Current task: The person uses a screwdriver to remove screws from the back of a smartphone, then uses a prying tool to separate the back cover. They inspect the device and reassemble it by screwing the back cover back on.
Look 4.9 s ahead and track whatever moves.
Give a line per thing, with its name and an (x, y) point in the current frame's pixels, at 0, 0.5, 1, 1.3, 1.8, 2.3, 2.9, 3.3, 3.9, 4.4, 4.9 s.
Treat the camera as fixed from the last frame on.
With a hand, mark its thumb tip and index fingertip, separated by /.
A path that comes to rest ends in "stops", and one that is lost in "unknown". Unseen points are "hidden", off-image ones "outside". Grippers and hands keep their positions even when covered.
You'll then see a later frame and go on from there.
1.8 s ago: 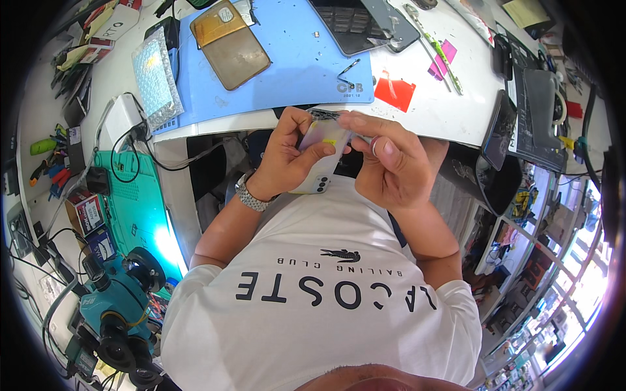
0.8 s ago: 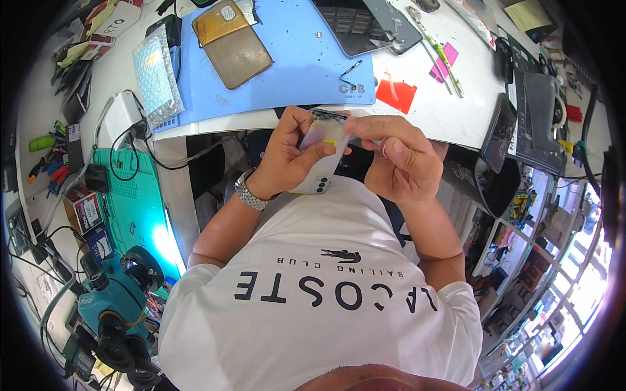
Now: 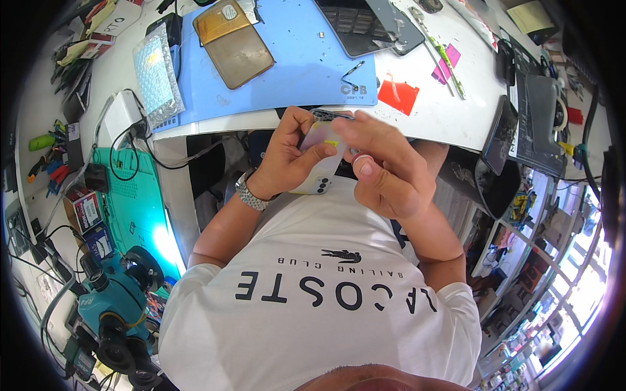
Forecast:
silver precision screwdriver with red cap: (350, 150) (350, 139) (349, 144) (345, 146) (345, 130) (344, 132) (370, 143) (384, 130) (415, 90) (414, 82) (442, 69)
right hand: (351, 162)/(354, 153) (348, 159)/(353, 143) (343, 155)/(348, 141) (343, 157)/(347, 140) (346, 145)/(351, 133) (350, 148)/(357, 141) (378, 150)/(389, 141) (392, 137)/(419, 126) (433, 93)/(469, 91) (403, 86)/(432, 56) (409, 82)/(460, 44)

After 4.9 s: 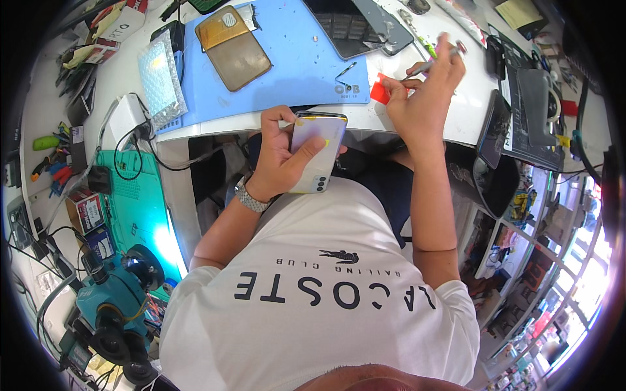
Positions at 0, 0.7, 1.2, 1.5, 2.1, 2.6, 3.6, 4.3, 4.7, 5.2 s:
iridescent smartphone with yellow sticker: (316, 152) (317, 155) (322, 161) (322, 168) (324, 165) (312, 172) (308, 172) (301, 169) (297, 172) (295, 171)
silver precision screwdriver with red cap: (430, 65) (418, 54) (418, 54) (418, 54) (418, 54) (418, 54) (418, 54) (415, 44) (433, 38) (392, 75)
left hand: (321, 143)/(303, 120) (317, 141)/(305, 119) (322, 142)/(305, 115) (319, 148)/(310, 128) (320, 147)/(310, 127) (295, 144)/(295, 124) (290, 148)/(284, 124) (292, 145)/(291, 125) (286, 140)/(290, 127) (276, 128)/(286, 128)
right hand: (400, 80)/(445, 40) (365, 124)/(365, 100) (343, 144)/(348, 125) (342, 151)/(347, 136) (345, 134)/(351, 125) (359, 100)/(354, 95) (361, 107)/(355, 100) (409, 58)/(421, 63) (424, 48)/(442, 37) (370, 80)/(423, 57)

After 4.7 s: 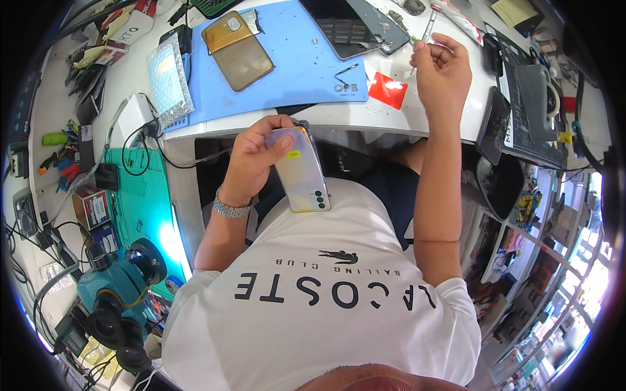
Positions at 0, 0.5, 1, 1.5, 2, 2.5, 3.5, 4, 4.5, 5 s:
silver precision screwdriver with red cap: (426, 36) (386, 72) (381, 70) (381, 71) (379, 70) (377, 69) (346, 108) stops
left hand: (287, 137)/(291, 125) (278, 125)/(288, 126) (283, 130)/(298, 124) (281, 128)/(298, 123) (280, 126)/(298, 121) (281, 124)/(298, 119) (275, 125)/(296, 117) stops
right hand: (418, 46)/(436, 35) (367, 78)/(416, 54) (360, 78)/(407, 53) (361, 80)/(408, 54) (359, 78)/(405, 53) (356, 78)/(402, 51) (324, 115)/(346, 95) (322, 115)/(373, 84) (323, 113)/(366, 88) (323, 117)/(371, 84)

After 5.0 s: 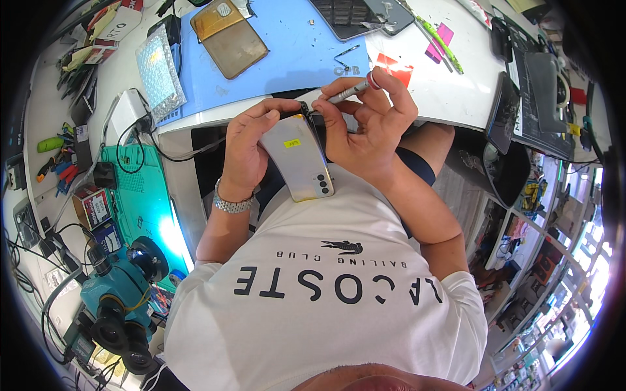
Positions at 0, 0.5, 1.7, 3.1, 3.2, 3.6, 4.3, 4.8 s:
silver precision screwdriver with red cap: (345, 95) (344, 95) hidden (346, 101) (348, 100) (357, 100) hidden hidden
right hand: (323, 102)/(375, 67) (322, 103)/(375, 70) (330, 110)/(317, 111) (347, 101)/(366, 90) (349, 101)/(369, 91) (351, 98)/(377, 90) (335, 120)/(339, 118) (332, 116)/(317, 117)

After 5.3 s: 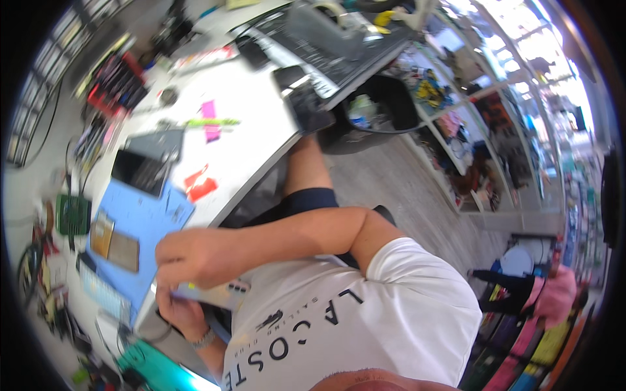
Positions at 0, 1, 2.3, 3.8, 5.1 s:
iridescent smartphone with yellow sticker: (213, 292) (206, 283) (211, 284) (203, 282) (197, 280)
silver precision screwdriver with red cap: hidden hidden hidden (204, 86) (171, 120)
left hand: (161, 285)/(166, 272) (160, 275)/(171, 258) (171, 278)/(179, 274) (167, 273)/(173, 269) (170, 282)/(171, 275)
right hand: (183, 277)/(169, 280) (183, 271)/(174, 271) (189, 259)/(177, 269) (117, 95)/(140, 59) (144, 168)/(144, 147)

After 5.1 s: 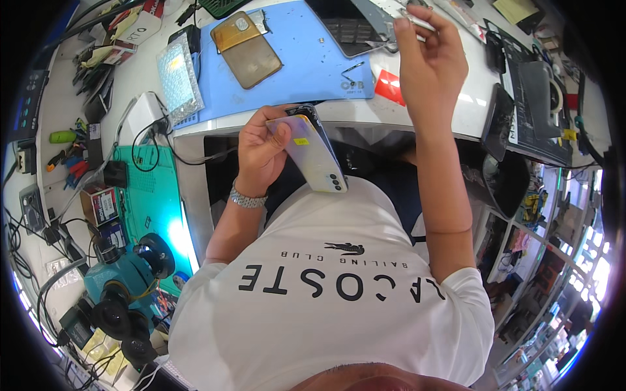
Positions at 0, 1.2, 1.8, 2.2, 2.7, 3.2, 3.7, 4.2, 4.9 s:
iridescent smartphone with yellow sticker: (308, 150) (316, 167) (315, 166) (318, 163) stops
silver precision screwdriver with red cap: (417, 22) (435, 18) (439, 66) (363, 103) (344, 115) (335, 117) (340, 115) (342, 123) (383, 98)
left hand: (281, 126)/(284, 122) (301, 129)/(308, 131) (308, 146)/(307, 133) (308, 138)/(309, 128) (309, 136)/(311, 126) (311, 137)/(313, 133) (312, 139)/(316, 130) (312, 140)/(318, 129) (314, 137)/(321, 122)
right hand: (396, 27)/(407, 15) (443, 27)/(446, 20) (412, 70)/(468, 51) (354, 111)/(386, 74) (352, 118)/(350, 98) (354, 115)/(347, 106) (359, 117)/(349, 107) (362, 118)/(357, 111) (394, 90)/(425, 68)

